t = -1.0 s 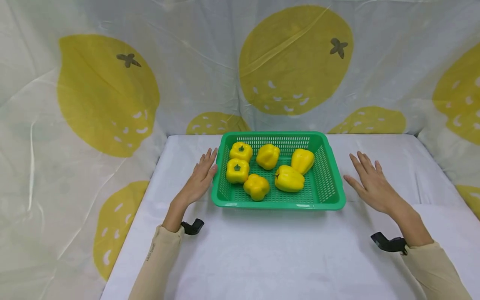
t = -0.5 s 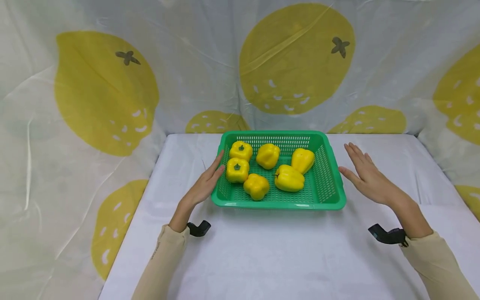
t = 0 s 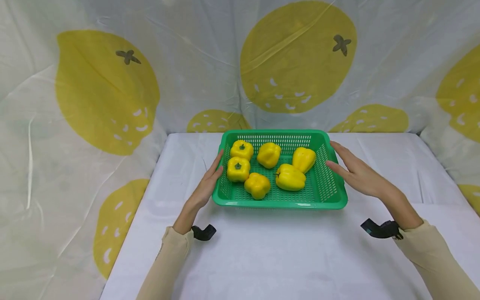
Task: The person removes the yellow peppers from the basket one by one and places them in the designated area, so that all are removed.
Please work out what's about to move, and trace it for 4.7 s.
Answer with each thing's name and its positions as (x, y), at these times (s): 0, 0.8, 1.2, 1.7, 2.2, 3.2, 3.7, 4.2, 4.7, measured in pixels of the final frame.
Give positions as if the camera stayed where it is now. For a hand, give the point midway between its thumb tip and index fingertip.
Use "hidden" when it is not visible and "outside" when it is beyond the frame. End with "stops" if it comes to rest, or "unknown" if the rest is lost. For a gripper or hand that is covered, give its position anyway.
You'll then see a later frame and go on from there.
yellow bell pepper: (291, 178) (291, 178) (291, 178) (291, 178) (291, 178) (288, 179) (286, 179) (297, 157) (316, 143)
right hand: (325, 152) (305, 144) (287, 148) (280, 158) (279, 170) (274, 177) (274, 176) (289, 150) (315, 136)

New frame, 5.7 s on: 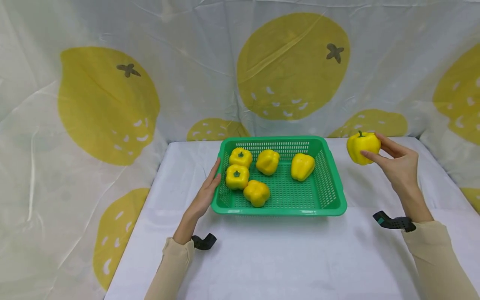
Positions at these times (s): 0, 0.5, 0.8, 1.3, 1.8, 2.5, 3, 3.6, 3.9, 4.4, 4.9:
yellow bell pepper: (364, 148) (373, 149) (376, 150) (374, 153) (377, 155) (377, 155) (378, 155) (364, 147) stops
right hand: (369, 142) (379, 142) (380, 143) (378, 147) (383, 151) (382, 150) (383, 152) (387, 151) (384, 148) (374, 138) (346, 122)

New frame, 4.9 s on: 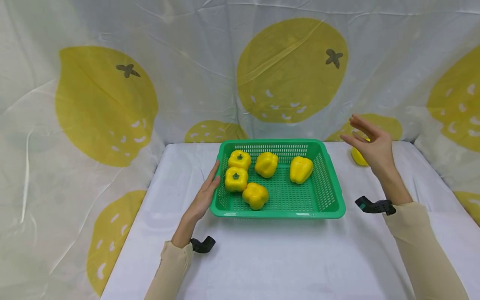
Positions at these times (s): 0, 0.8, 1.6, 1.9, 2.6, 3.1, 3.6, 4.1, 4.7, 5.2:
yellow bell pepper: (266, 165) (266, 165) (266, 165) (266, 165) (270, 166) (274, 167) (275, 160) (299, 135) (359, 133) (384, 150)
right hand: (344, 126) (280, 128) (256, 156) (255, 162) (261, 165) (262, 165) (265, 157) (293, 130) (360, 128) (385, 144)

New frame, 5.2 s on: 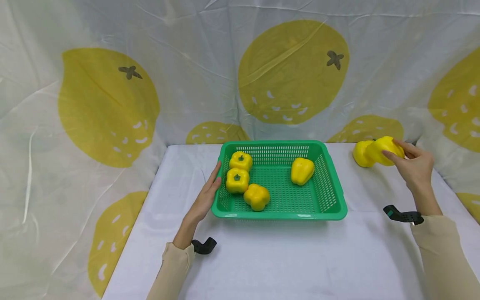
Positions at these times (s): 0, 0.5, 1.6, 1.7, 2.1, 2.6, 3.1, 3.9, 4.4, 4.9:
yellow bell pepper: (365, 153) (365, 153) (365, 153) (365, 153) (365, 153) (365, 153) (366, 153) (370, 169) (377, 177) (379, 177)
yellow bell pepper: (385, 151) (397, 161) (398, 172) (398, 173) (403, 174) stops
right hand: (386, 144) (400, 155) (400, 165) (402, 165) (389, 152) (368, 145) (365, 146) (369, 161) (375, 169) (377, 170)

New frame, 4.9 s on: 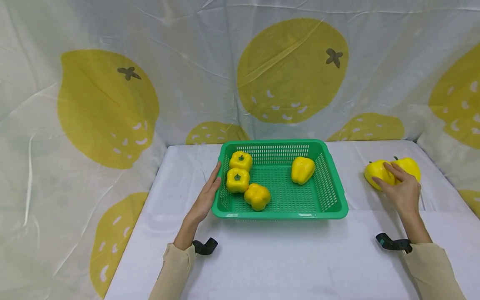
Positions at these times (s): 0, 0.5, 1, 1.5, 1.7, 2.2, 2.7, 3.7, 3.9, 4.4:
right hand: (378, 168) (377, 158) (348, 129) (292, 129) (279, 131) (256, 142) (248, 152) (239, 161) (239, 160) (239, 155)

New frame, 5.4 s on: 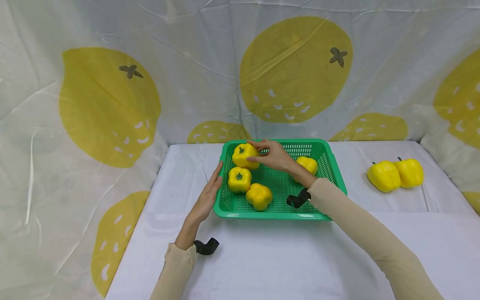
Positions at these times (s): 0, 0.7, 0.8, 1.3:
yellow bell pepper: (246, 156) (251, 153) (252, 152) (272, 139)
right hand: (242, 149) (246, 146) (247, 144) (269, 130)

